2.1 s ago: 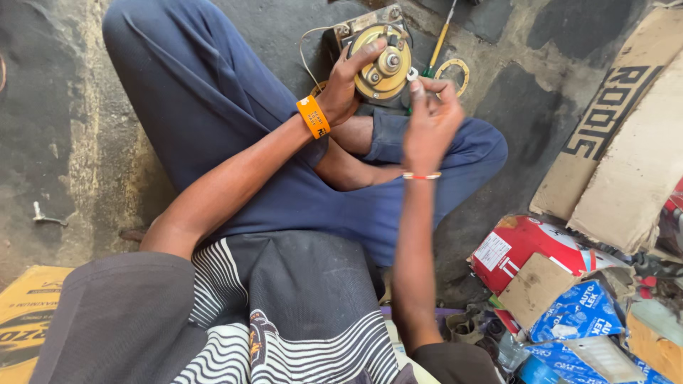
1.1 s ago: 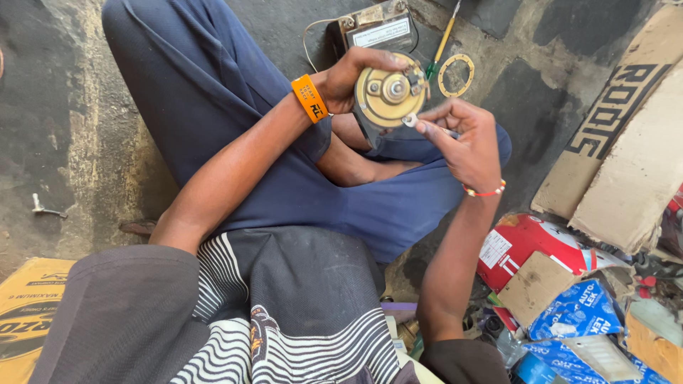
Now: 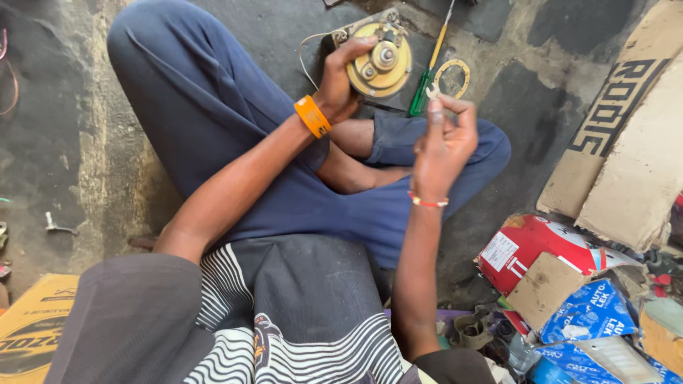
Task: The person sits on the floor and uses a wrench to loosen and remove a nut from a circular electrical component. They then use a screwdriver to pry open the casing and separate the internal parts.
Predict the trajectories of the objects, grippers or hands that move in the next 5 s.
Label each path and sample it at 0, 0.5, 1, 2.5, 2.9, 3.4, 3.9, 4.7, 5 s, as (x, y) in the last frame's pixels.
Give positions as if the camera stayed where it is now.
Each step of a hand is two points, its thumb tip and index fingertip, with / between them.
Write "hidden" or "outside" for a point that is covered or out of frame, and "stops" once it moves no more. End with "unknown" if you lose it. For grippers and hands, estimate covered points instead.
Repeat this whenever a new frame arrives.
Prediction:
bright gold round horn: (381, 61) (393, 82) (391, 66) (398, 88) (392, 70) (393, 62) (398, 72) stops
small steel open-end wrench: (438, 107) (438, 118) (427, 93) (439, 126) (429, 108) (435, 113) (443, 120) (409, 112) (430, 126)
left hand: (367, 40)/(388, 37) (391, 58)/(416, 70) (377, 52)/(389, 40) (414, 76)/(421, 77) (397, 49)/(408, 58) (393, 43)/(406, 45) (405, 52)/(418, 54) (392, 47)/(403, 46) (401, 52)/(410, 60)
right hand: (435, 106)/(438, 107) (423, 116)/(424, 112) (424, 93)/(425, 94) (426, 127)/(425, 114) (418, 102)/(417, 95) (428, 112)/(429, 99) (430, 116)/(431, 104) (407, 111)/(406, 107) (423, 119)/(422, 108)

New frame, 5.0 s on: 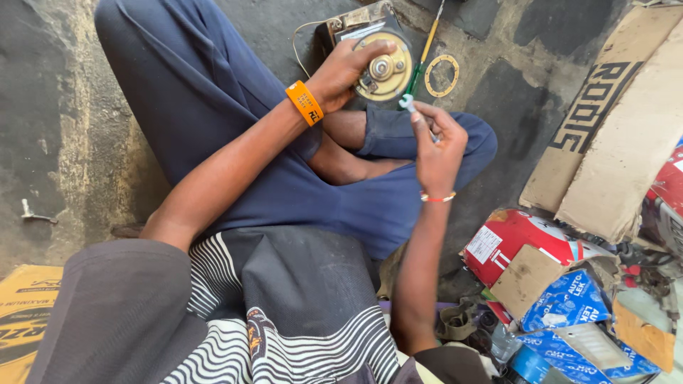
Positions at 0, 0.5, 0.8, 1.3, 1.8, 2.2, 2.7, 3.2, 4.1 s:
bright gold round horn: (383, 66) (383, 78) (376, 58) (374, 49) (379, 67) (376, 57) (381, 68) (378, 65) (383, 80)
small steel open-end wrench: (420, 119) (417, 117) (401, 102) (407, 111) (418, 109) (394, 99) (419, 112) (392, 108) (413, 128)
left hand: (391, 46)/(400, 55) (394, 58)/(402, 62) (382, 38)/(391, 41) (374, 28)/(384, 32) (387, 46)/(396, 50) (375, 33)/(386, 33) (390, 47)/(399, 52) (387, 50)/(386, 42) (394, 59)/(402, 68)
right hand: (414, 113)/(412, 102) (405, 115)/(401, 113) (397, 95)/(399, 103) (406, 108)/(419, 95) (401, 103)/(403, 95) (395, 93)/(398, 91) (405, 104)/(406, 94) (394, 97)/(396, 97) (401, 118)/(402, 111)

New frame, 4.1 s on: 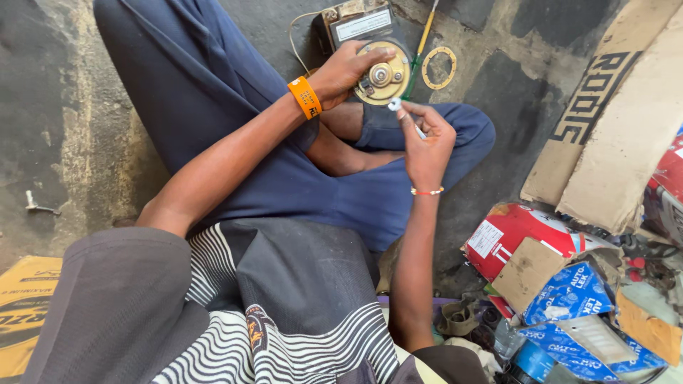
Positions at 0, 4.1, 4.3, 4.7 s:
bright gold round horn: (381, 73) outside stops
small steel open-end wrench: (411, 121) (391, 62) (391, 62) (386, 73)
left hand: (391, 51)/(400, 60) outside unknown
right hand: (399, 111)/(400, 104) (481, 141)/(512, 143) (495, 141)/(517, 141) (394, 72)/(410, 64)

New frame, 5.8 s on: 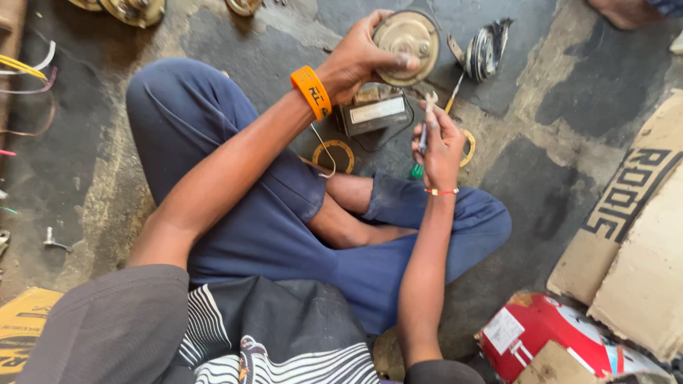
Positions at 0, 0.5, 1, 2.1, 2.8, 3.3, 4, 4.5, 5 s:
dull brass and black horn: (406, 48) (399, 64) (401, 70) (399, 72) (398, 74) (400, 73) (400, 78) (396, 83) (397, 84)
small steel open-end wrench: (426, 123) (410, 120) (403, 122) (398, 124) (418, 107) (401, 120) (449, 119) (456, 120) (438, 123)
left hand: (414, 59)/(411, 23) (410, 52)/(407, 47) (414, 68)/(408, 56) (413, 66)/(410, 64) (416, 60)/(411, 69) (412, 61)/(409, 68) (418, 67)/(412, 77) (415, 76)/(412, 80) (417, 77)/(412, 81)
right hand: (431, 114)/(422, 105) (413, 113)/(401, 114) (405, 115)/(393, 119) (405, 116)/(393, 118) (415, 112)/(410, 116) (406, 112)/(396, 109) (433, 109)/(439, 113) (425, 108)/(438, 116) (410, 114)/(427, 121)

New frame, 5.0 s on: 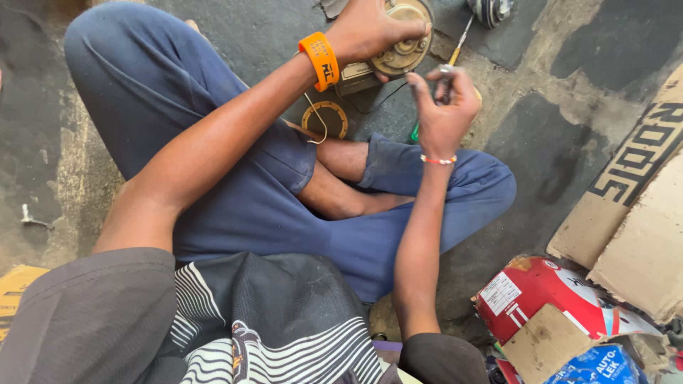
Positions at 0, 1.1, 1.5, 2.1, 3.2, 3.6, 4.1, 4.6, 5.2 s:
small steel open-end wrench: (445, 84) (427, 82) (426, 85) (425, 81) (427, 84) (427, 81) (427, 83) (426, 78) (420, 86)
left hand: (423, 28)/(416, 33) (424, 28)/(416, 35) (423, 27)/(415, 33) (425, 26)/(415, 37) (426, 24)/(418, 32) (427, 22)/(417, 37) (426, 25)/(417, 31) (426, 20)/(416, 36) (416, 29)/(394, 13)
right hand: (413, 74)/(433, 81) (403, 72)/(413, 76) (405, 71)/(413, 77) (405, 71)/(413, 72) (405, 70)/(416, 68) (408, 69)/(415, 70) (405, 71)/(415, 70) (407, 66)/(417, 63) (406, 75)/(415, 70)

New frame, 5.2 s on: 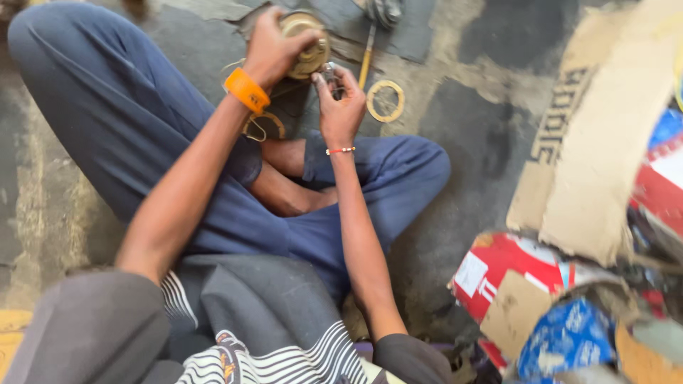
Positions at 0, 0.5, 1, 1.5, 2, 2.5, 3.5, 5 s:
dull brass and black horn: (301, 45) (296, 77) (289, 61) (295, 33) (288, 30) (289, 34) (289, 36) (276, 21)
small steel open-end wrench: (333, 81) (329, 108) (324, 90) (327, 68) (322, 63) (325, 67) (323, 69) (333, 60)
left hand: (317, 31)/(299, 20) (308, 67)/(286, 46) (303, 56)/(283, 39) (305, 18)/(285, 5) (299, 17)/(284, 8) (299, 20)/(282, 8) (300, 23)/(283, 13) (276, 1)/outside
right hand: (317, 73)/(326, 68) (312, 104)/(320, 98) (309, 94)/(314, 89) (311, 62)/(317, 57) (305, 59)/(311, 55) (305, 62)/(313, 53) (306, 64)/(312, 57) (337, 51)/(328, 41)

